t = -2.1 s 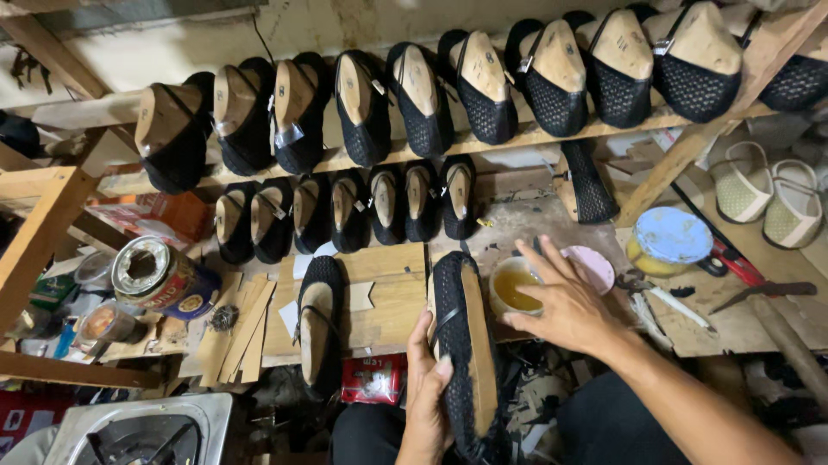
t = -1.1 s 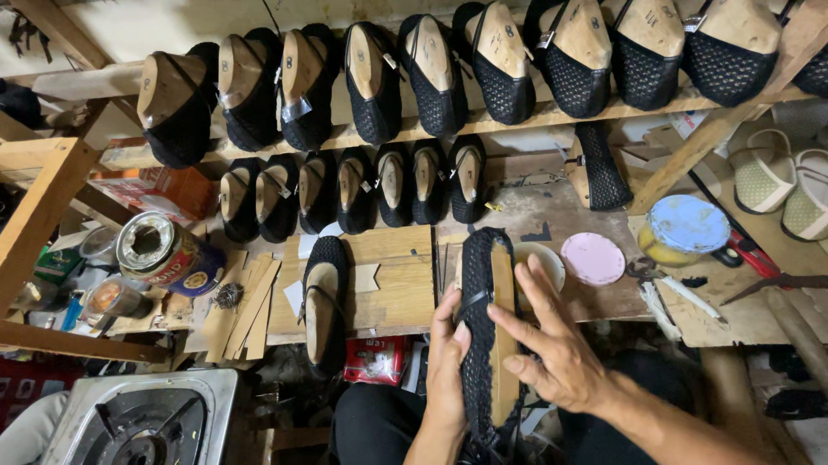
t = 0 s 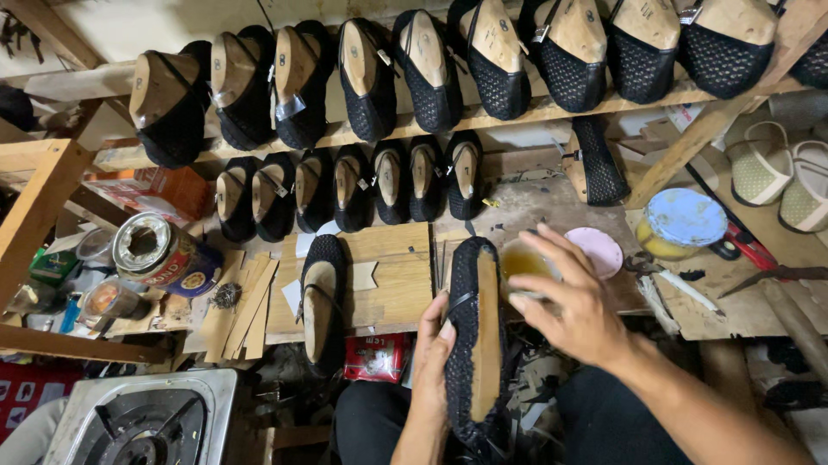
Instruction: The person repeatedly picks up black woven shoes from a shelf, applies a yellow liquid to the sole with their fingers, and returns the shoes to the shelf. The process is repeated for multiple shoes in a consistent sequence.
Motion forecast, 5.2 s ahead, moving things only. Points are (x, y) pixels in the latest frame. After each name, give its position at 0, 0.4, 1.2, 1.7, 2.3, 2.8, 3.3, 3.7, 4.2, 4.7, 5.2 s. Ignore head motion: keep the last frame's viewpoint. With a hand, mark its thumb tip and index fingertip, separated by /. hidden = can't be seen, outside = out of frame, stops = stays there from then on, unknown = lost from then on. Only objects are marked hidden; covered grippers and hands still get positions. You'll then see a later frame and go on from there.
black woven shoe on wooden last: (476, 338) (469, 346) (482, 355) (484, 358) (491, 361) (490, 360) (469, 363) (475, 362) (477, 357) (470, 333) (464, 304)
left hand: (448, 328)/(450, 294) (440, 334)/(446, 298) (458, 342)/(467, 304) (463, 348)/(471, 307) (467, 361)/(469, 312) (465, 358)/(468, 311) (437, 358)/(452, 314) (444, 352)/(459, 314) (448, 349)/(461, 307) (441, 320)/(451, 287) (434, 288)/(440, 260)
right hand: (515, 304)/(513, 282) (519, 283)/(531, 274) (517, 337)/(495, 289) (510, 347)/(492, 316) (521, 311)/(509, 285) (526, 299)/(516, 275) (536, 286)/(548, 288) (529, 306)/(515, 273) (511, 333)/(491, 304) (498, 372)/(480, 341) (531, 293)/(542, 289)

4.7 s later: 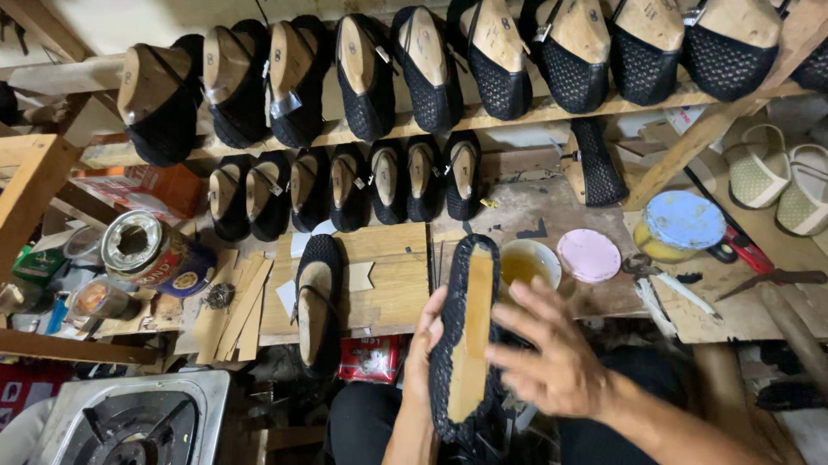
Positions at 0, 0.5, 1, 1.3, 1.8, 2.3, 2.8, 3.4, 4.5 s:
black woven shoe on wooden last: (467, 336) (461, 306) (475, 297) (480, 299) (485, 310) (487, 313) (481, 322) (456, 349) (554, 169)
left hand: (439, 323)/(449, 288) (431, 289)/(438, 261) (446, 284)/(451, 256) (446, 283)/(455, 253) (453, 306)/(460, 268) (459, 300)/(462, 266) (449, 309)/(461, 274) (393, 302)/(472, 307) (436, 289)/(434, 277)
right hand: (496, 376)/(478, 344) (529, 295)/(540, 291) (513, 363)/(481, 334) (499, 365)/(479, 331) (506, 344)/(488, 314) (500, 403)/(477, 365) (505, 371)/(481, 335) (550, 348)/(533, 259) (552, 197)/(608, 157)

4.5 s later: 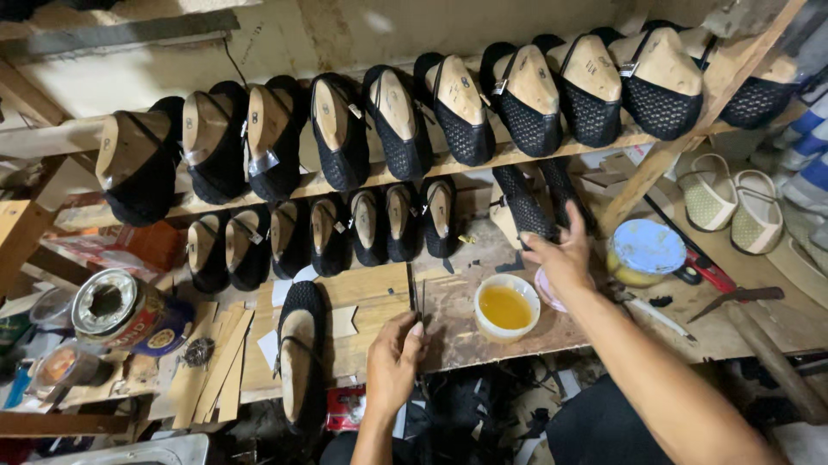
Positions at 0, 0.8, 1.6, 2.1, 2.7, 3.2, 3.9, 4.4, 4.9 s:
left hand: (418, 329)/(416, 316) (422, 332)/(422, 319) (344, 404)/(323, 370) (330, 322)/(307, 284) (352, 377)/(328, 339) (350, 361)/(324, 322) (344, 384)/(308, 344) (329, 434)/(284, 406) (370, 413)/(339, 380)
right hand: (523, 232)/(570, 192) (523, 238)/(559, 206) (550, 284)/(573, 245) (560, 301)/(584, 262) (570, 301)/(595, 261) (571, 317)/(589, 277) (571, 324)/(586, 285) (568, 325)/(582, 286) (585, 329)/(601, 293)

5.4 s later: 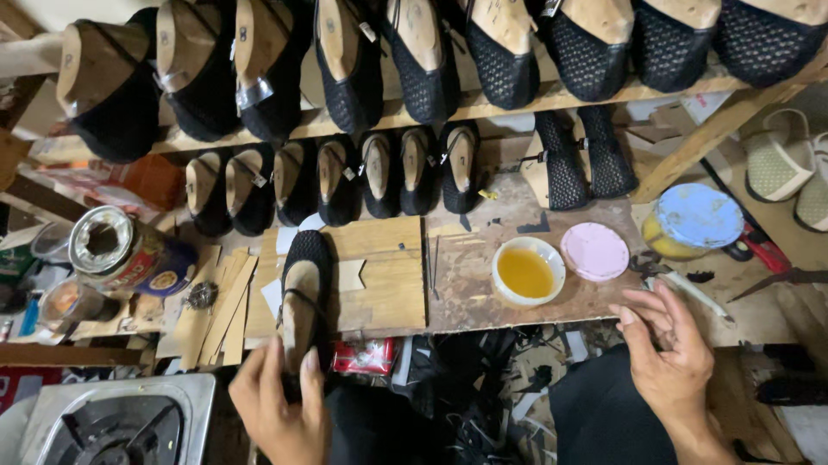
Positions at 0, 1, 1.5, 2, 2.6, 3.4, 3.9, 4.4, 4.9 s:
black woven shoe on wooden last: (305, 305) (431, 345) (463, 340) (487, 328) (472, 329) (480, 354) (494, 351) stops
left hand: (316, 352)/(276, 334) (409, 360)/(424, 316) (436, 315)/(447, 285) (460, 306)/(461, 271) (445, 306)/(448, 274) (454, 311)/(471, 276) (469, 312)/(483, 275) (472, 320)/(482, 284) (471, 323)/(482, 289)
right hand: (626, 317)/(655, 281) (517, 309)/(525, 265) (530, 296)/(547, 302) (504, 412)/(482, 367) (519, 382)/(499, 359) (554, 337)/(531, 326) (512, 395)/(490, 352) (514, 403)/(491, 378) (525, 344)/(507, 320)

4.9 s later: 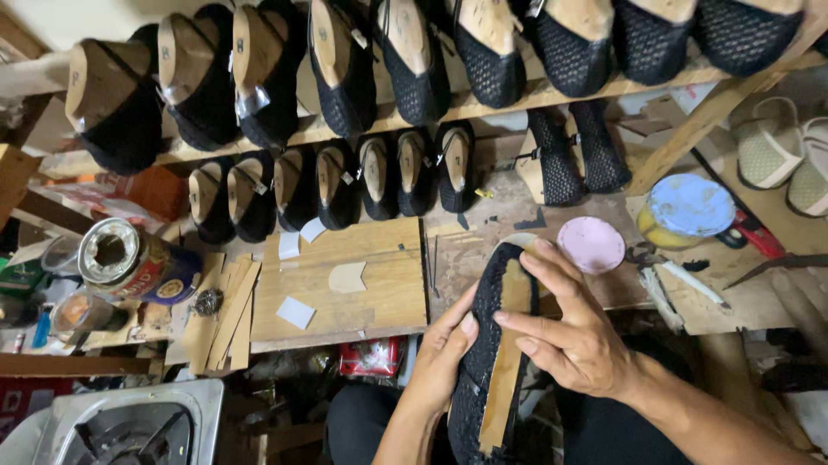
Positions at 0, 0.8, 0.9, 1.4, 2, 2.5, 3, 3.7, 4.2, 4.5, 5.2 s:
black woven shoe on wooden last: (494, 351) (481, 353) (481, 356) (486, 360) (497, 363) (496, 369) (474, 357) (497, 374) (494, 373) (491, 368) (449, 319)
left hand: (471, 318)/(481, 286) (444, 320)/(460, 290) (443, 318)/(469, 295) (448, 314)/(474, 290) (465, 318)/(485, 288) (472, 326)/(486, 293) (438, 321)/(454, 289) (475, 349)/(477, 304) (470, 345)/(474, 301) (458, 328)/(470, 294) (420, 305)/(437, 279)
right hand: (524, 337)/(505, 314) (520, 300)/(522, 257) (522, 298)/(524, 261) (549, 274)/(550, 280) (516, 358)/(488, 311) (519, 329)/(500, 312) (515, 299)/(523, 261) (501, 342)/(485, 292) (503, 343)/(484, 319) (503, 359)/(486, 337) (524, 295)/(537, 285)

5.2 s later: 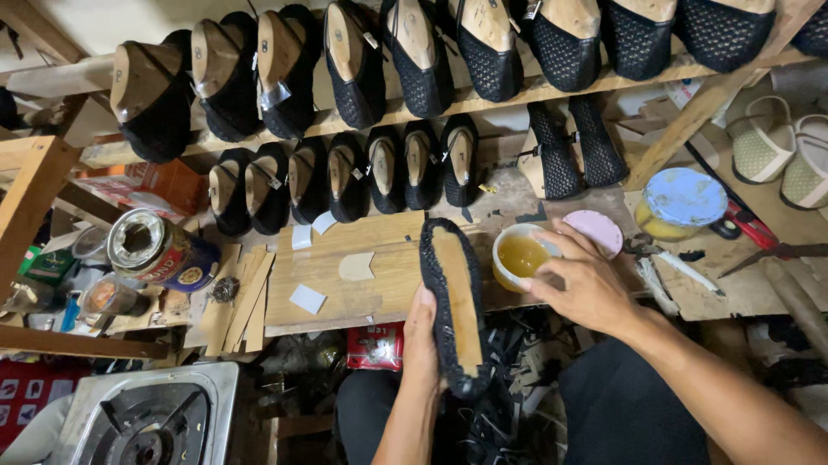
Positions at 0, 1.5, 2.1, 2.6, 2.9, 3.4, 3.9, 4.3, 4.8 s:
black woven shoe on wooden last: (454, 307) (479, 293) (455, 287) (457, 283) (468, 284) (465, 287) (452, 295) (460, 321) (483, 351)
left hand: (426, 293)/(443, 270) (455, 273)/(464, 249) (429, 269)/(438, 250) (432, 265)/(442, 244) (443, 264)/(454, 244) (436, 267)/(456, 245) (430, 284)/(427, 252) (433, 307)/(435, 271) (475, 359)/(459, 302)
right hand: (526, 286)/(539, 277) (508, 383)/(485, 360) (533, 294)/(543, 275) (517, 349)/(504, 326) (492, 378)/(467, 346) (507, 385)/(486, 360) (521, 336)/(515, 315) (520, 284)/(530, 255) (504, 318)/(488, 285)

